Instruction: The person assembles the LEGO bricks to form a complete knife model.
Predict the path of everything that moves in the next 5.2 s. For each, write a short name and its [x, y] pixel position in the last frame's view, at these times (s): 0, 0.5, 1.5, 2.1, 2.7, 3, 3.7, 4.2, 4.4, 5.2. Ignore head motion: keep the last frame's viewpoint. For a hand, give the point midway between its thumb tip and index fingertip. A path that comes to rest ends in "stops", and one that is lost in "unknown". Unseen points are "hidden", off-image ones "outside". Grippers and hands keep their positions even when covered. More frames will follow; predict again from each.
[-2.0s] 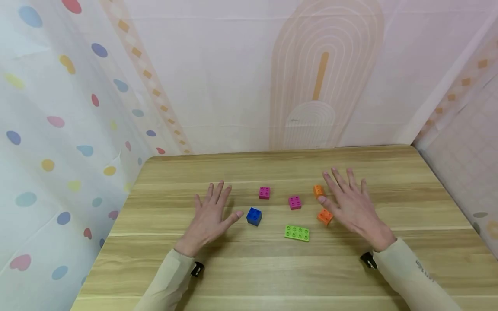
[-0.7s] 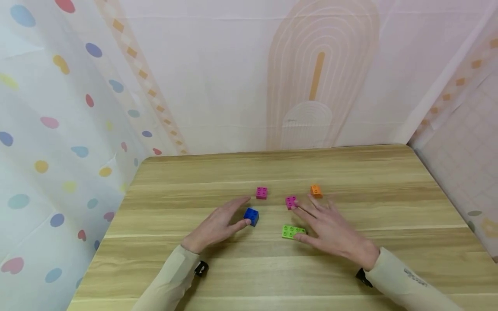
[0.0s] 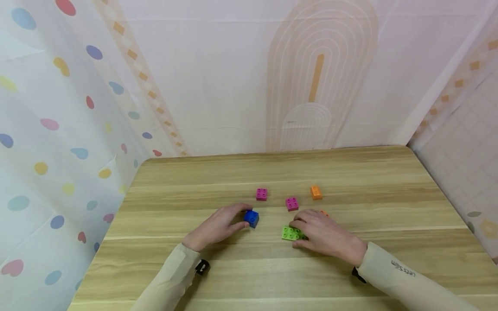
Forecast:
blue square brick: [251, 219] [252, 218] [267, 226] stops
long lime green brick: [294, 233] [297, 231] [302, 215] [295, 215] [282, 216] [275, 218] [270, 223] stops
left hand: [240, 215] [240, 215] [256, 226] [255, 223] [245, 214] [244, 214] [248, 220] [251, 224] stops
right hand: [280, 234] [285, 232] [290, 215] [283, 214] [270, 218] [263, 220] [258, 224] stops

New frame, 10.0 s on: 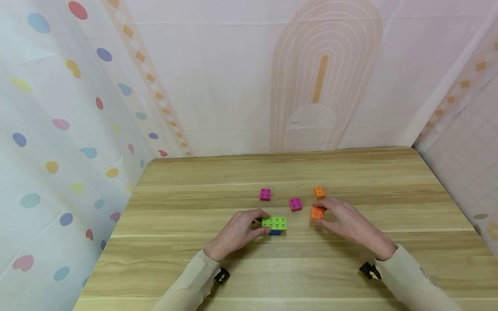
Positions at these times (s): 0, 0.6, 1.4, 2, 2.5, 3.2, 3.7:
orange square brick: [317, 213] [308, 212] [290, 215] [278, 219] [274, 221] stops
right hand: [303, 212] [293, 210] [276, 215] [263, 218] [260, 220] stops

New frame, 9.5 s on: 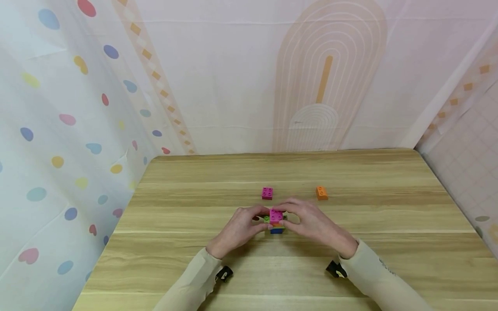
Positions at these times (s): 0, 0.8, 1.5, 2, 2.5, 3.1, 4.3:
right hand: [264, 215] [263, 215] [263, 218] [264, 218] [265, 216] [267, 208] [257, 188]

